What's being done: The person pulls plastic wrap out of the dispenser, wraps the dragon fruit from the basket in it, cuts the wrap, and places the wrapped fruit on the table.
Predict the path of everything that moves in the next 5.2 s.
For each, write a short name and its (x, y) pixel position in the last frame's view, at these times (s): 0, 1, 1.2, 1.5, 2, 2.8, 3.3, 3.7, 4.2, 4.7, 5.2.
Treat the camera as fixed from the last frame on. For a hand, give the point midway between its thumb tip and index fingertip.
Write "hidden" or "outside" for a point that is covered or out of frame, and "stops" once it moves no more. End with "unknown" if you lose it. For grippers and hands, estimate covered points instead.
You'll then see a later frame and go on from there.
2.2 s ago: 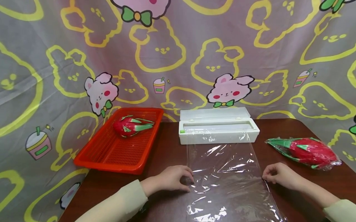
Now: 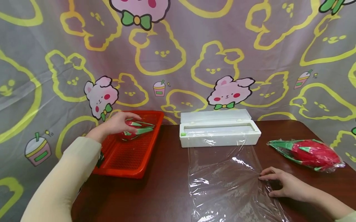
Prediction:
red dragon fruit with green leaves: (131, 128) (131, 128) (131, 128) (134, 127) (134, 128) (134, 131) (134, 133) (134, 134) (134, 130) (136, 119) (162, 121)
left hand: (140, 125) (132, 121) (132, 122) (133, 125) (132, 128) (131, 130) (132, 132) (133, 134) (131, 131) (133, 119) (158, 123)

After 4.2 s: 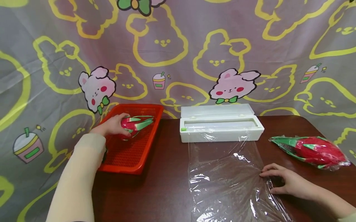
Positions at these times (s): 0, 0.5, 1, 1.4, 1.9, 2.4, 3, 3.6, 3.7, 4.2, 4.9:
red dragon fruit with green leaves: (132, 125) (134, 114) (162, 117) (181, 125) (204, 139) (227, 161) (234, 164) (235, 170) stops
left hand: (129, 126) (131, 114) (157, 119) (176, 127) (198, 141) (221, 160) (229, 164) (230, 170) (231, 171) (234, 171) (209, 180)
right hand: (264, 184) (264, 185) (265, 185) (265, 185) (264, 185) (264, 185) (265, 185) (267, 187) (269, 187) (272, 186) (277, 197)

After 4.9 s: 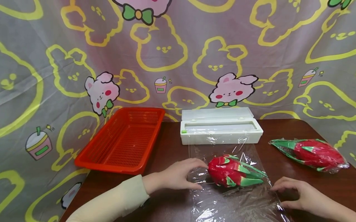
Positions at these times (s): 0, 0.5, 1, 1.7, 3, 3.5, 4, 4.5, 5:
clear plastic wrap sheet: (231, 184) (231, 184) (231, 184) (231, 184) (230, 173) (230, 167) stops
left hand: (207, 180) (198, 219) (195, 221) (194, 216) (201, 180) (204, 165) (213, 155) (214, 156) (214, 157)
right hand: (276, 198) (280, 215) (284, 221) (283, 217) (277, 178) (260, 165) (245, 159) (240, 160) (240, 161)

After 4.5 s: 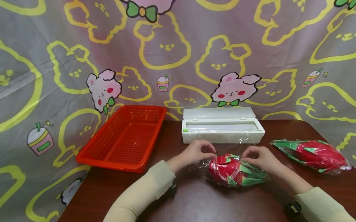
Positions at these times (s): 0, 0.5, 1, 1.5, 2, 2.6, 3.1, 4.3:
red dragon fruit with green leaves: (234, 171) (234, 171) (234, 171) (232, 170) (232, 169) (232, 167) (230, 165) (229, 158)
clear plastic wrap sheet: (230, 166) (230, 167) (230, 167) (230, 167) (229, 166) (229, 164) (229, 162) (228, 157)
left hand: (216, 156) (216, 157) (215, 162) (215, 163) (216, 164) (216, 161) (212, 158) (211, 151)
right hand: (242, 160) (241, 160) (241, 166) (228, 183) (228, 176) (232, 165) (239, 160) (233, 158)

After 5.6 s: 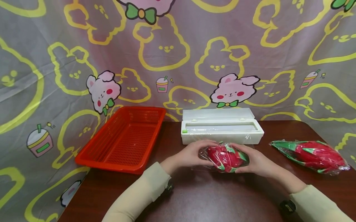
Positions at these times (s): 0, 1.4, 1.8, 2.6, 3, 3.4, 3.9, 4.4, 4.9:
left hand: (216, 156) (217, 150) (217, 149) (216, 149) (215, 149) stops
right hand: (232, 157) (238, 152) (255, 161) (259, 159) (260, 158) (261, 158) (255, 158) (253, 158) (250, 151)

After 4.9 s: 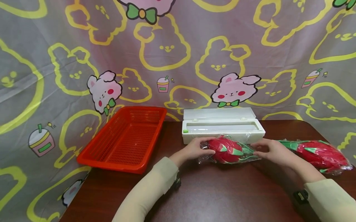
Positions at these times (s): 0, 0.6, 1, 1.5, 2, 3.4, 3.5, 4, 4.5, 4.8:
left hand: (216, 146) (215, 145) (206, 148) (201, 151) (206, 159) (212, 148) (214, 149) (214, 146) (213, 145) (212, 144)
right hand: (251, 151) (235, 147) (235, 148) (235, 149) (235, 149) (235, 149) (235, 148) (230, 145) (224, 147) (222, 145)

